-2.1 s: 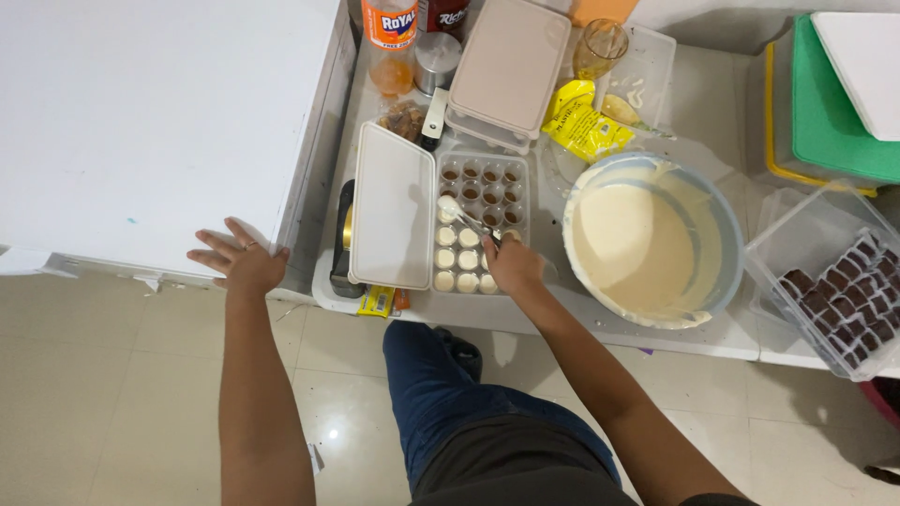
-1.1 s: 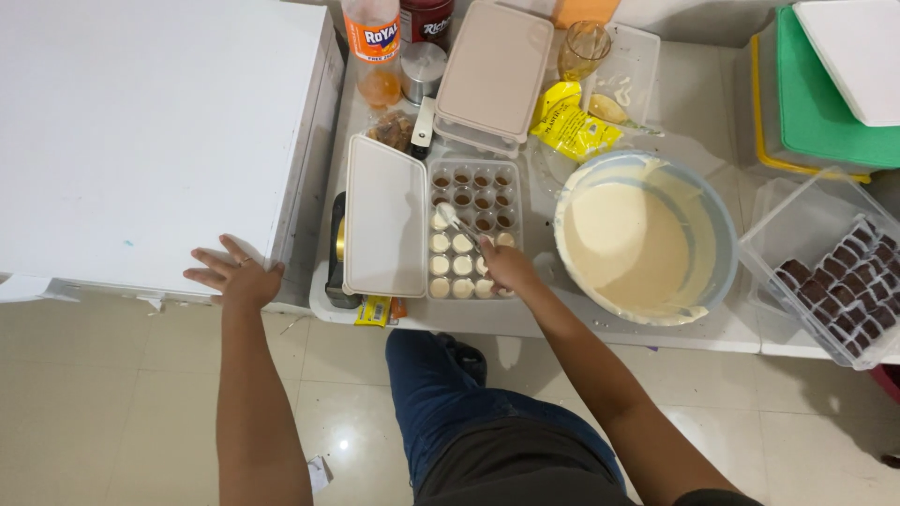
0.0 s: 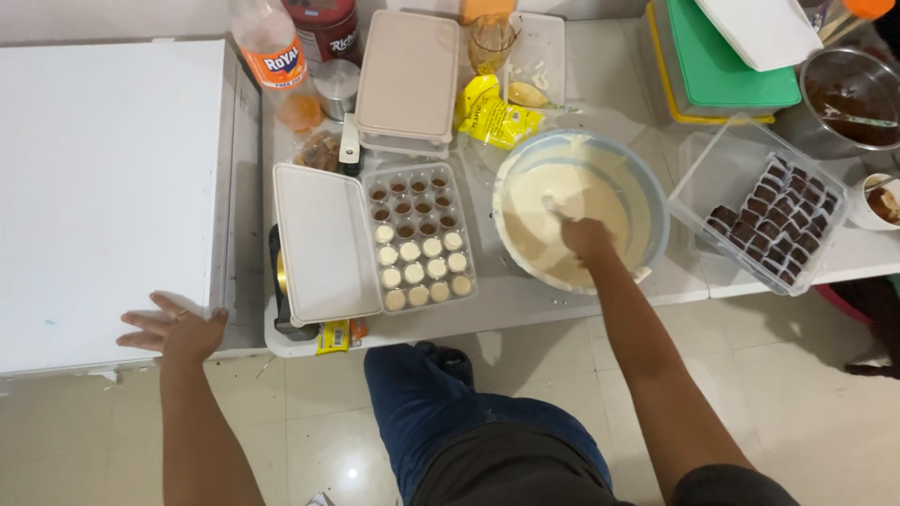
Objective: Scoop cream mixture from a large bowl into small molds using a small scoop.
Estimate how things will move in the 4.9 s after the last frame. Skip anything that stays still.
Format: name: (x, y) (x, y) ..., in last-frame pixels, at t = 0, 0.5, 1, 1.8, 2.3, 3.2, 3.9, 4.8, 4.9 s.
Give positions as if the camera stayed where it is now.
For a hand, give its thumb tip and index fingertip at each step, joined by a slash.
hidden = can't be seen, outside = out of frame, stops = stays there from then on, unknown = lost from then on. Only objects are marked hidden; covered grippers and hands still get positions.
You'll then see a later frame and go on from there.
small metal squeeze scoop: (565, 221) (588, 236) (581, 322) (592, 302) (428, 248) stops
left hand: (223, 309)/(152, 297) (219, 313)/(144, 302) (220, 314)/(141, 302) (214, 315)/(134, 307) (216, 316)/(142, 303) stops
right hand: (573, 215)/(587, 229) (607, 246)/(585, 274) (595, 337)/(563, 347) (601, 318)/(569, 329) (443, 261)/(438, 287) (434, 257)/(452, 272) (430, 261)/(449, 273) (434, 259)/(452, 267) (436, 255)/(449, 267)

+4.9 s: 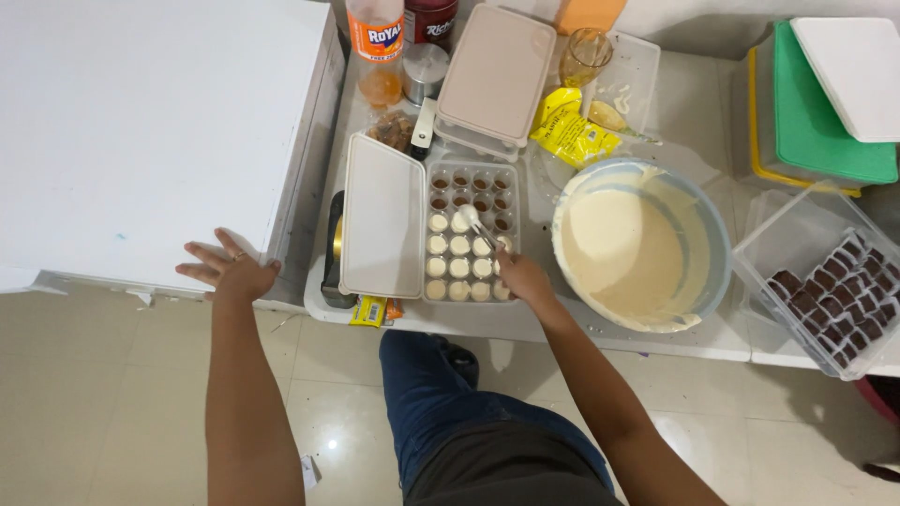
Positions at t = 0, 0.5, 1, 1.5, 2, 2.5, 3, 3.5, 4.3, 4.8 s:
small metal squeeze scoop: (488, 238) (624, 241) (622, 259) (654, 320) (648, 322) (639, 330) (634, 366) (658, 396) (532, 264) (511, 249)
left hand: (279, 260)/(215, 230) (279, 259)/(214, 230) (278, 262)/(215, 233) (272, 258)/(205, 228) (270, 261)/(204, 231) (272, 261)/(205, 230) (267, 263)/(201, 233) (263, 263)/(195, 233) (280, 270)/(215, 237) (282, 273)/(218, 241)
right hand: (499, 249)/(505, 263) (648, 252)/(607, 266) (640, 260)/(620, 283) (673, 332)/(635, 331) (663, 335)/(626, 333) (660, 344)/(622, 342) (654, 376)/(616, 375) (674, 407)/(635, 408) (550, 268)/(529, 285) (519, 262)/(527, 280)

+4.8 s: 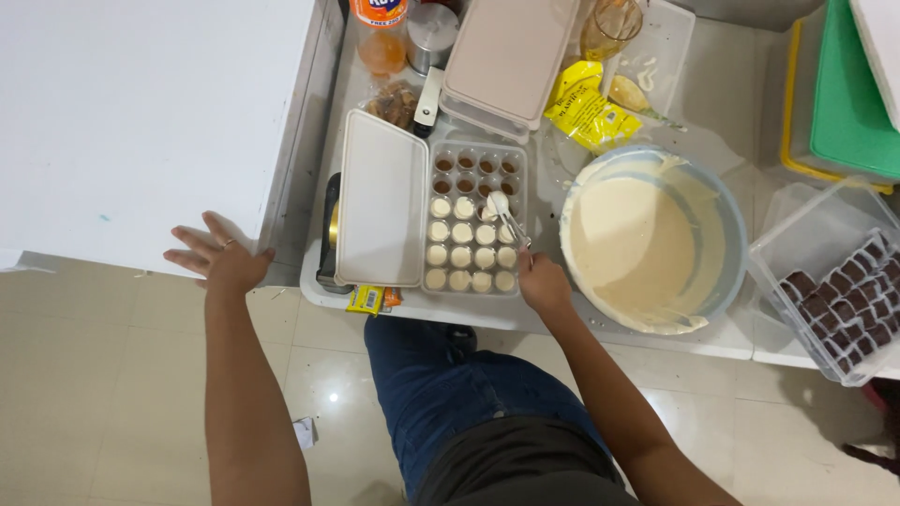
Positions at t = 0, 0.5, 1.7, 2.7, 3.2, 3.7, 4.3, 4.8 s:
small metal squeeze scoop: (516, 232) (512, 236) (511, 234) (651, 251) (624, 247) (714, 254) (691, 299) (659, 326)
right hand: (523, 248)/(530, 265) (522, 251)/(532, 271) (518, 251)/(526, 272) (668, 262)/(622, 265) (638, 240)/(616, 269) (734, 263)/(692, 284) (709, 311)/(666, 325) (673, 339)/(634, 344)

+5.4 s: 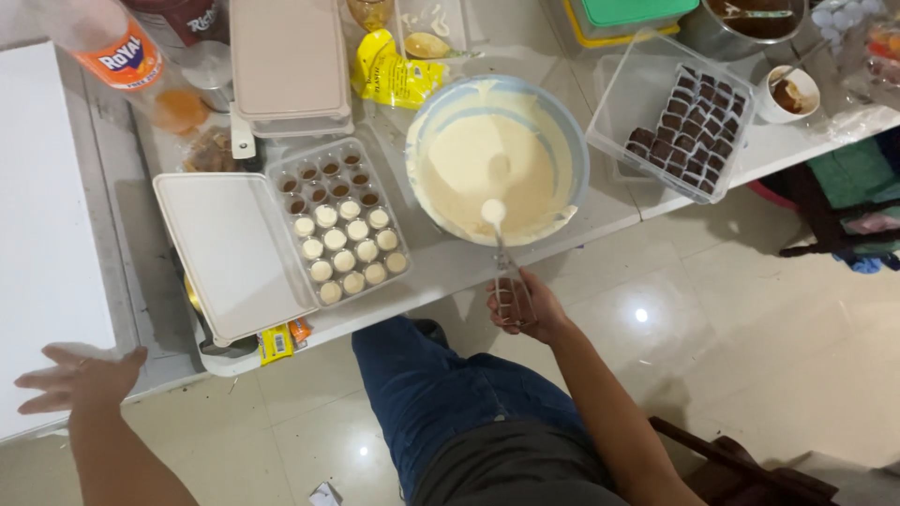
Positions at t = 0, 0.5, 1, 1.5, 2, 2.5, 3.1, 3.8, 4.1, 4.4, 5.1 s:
small metal squeeze scoop: (503, 263) (505, 267) (544, 299) (555, 271) (489, 269) (389, 234) (385, 219) stops
left hand: (140, 351)/(38, 354) (142, 355)/(36, 359) (140, 358)/(34, 363) (142, 363)/(61, 367) (142, 353)/(42, 358) (140, 350)/(40, 355) (145, 345)/(48, 353) (138, 349)/(42, 354) (138, 350)/(41, 354) (140, 350)/(42, 354) (144, 351)/(48, 355)
right hand: (524, 266)/(490, 290) (523, 270)/(493, 295) (561, 303)/(531, 326) (574, 279)/(542, 301) (506, 274)/(478, 303) (406, 238)/(391, 266) (391, 228)/(401, 252) (391, 229)/(406, 246) (387, 232)/(402, 250) stops

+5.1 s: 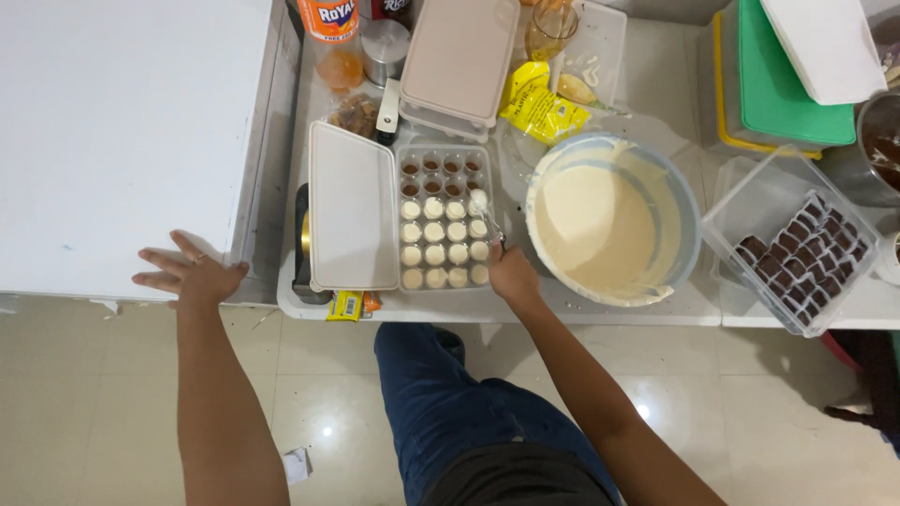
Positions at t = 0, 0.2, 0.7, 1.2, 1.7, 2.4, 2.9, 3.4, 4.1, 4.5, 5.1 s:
small metal squeeze scoop: (494, 229) (496, 231) (495, 233) (491, 234) (494, 252) (634, 215) (610, 219) (625, 320) (604, 330) (612, 371) (529, 256)
right hand: (495, 243)/(506, 259) (497, 245)/(504, 261) (501, 246)/(507, 267) (499, 247)/(507, 265) (508, 250)/(481, 276) (639, 216)/(625, 245) (623, 218)/(592, 242) (640, 332)/(597, 333) (621, 342)/(578, 344) (629, 382)/(586, 385) (547, 263)/(513, 282)

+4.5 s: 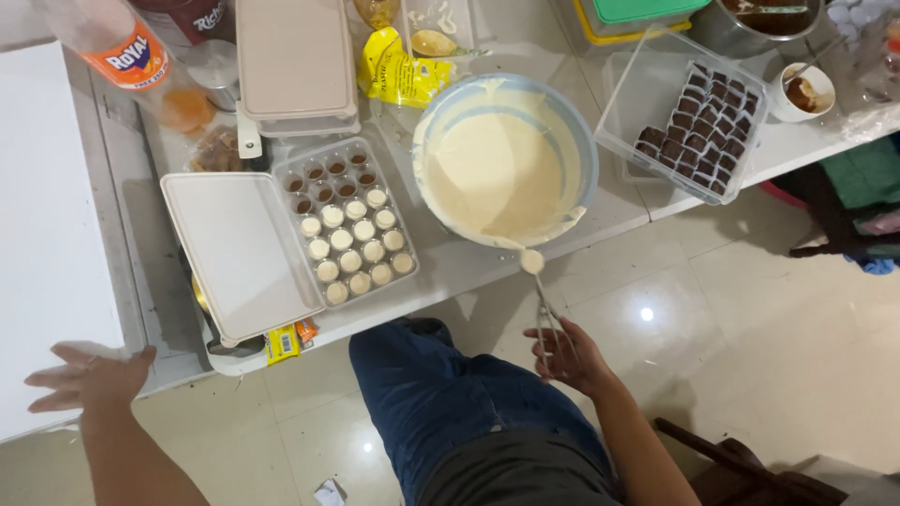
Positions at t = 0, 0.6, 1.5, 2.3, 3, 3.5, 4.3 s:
small metal squeeze scoop: (546, 313) (422, 233) (323, 218) (327, 211) (331, 211) (348, 230) (530, 184)
left hand: (153, 349)/(51, 351) (159, 345)/(60, 353) (167, 349)/(72, 349) (164, 348)/(70, 349) (166, 346)/(71, 348) (169, 346)/(73, 346) (168, 350)/(65, 351)
right hand: (563, 318)/(526, 336) (440, 234)/(416, 263) (337, 226)/(364, 237) (338, 222)/(367, 228) (342, 222)/(373, 230) (354, 215)/(354, 254) (531, 179)/(537, 210)

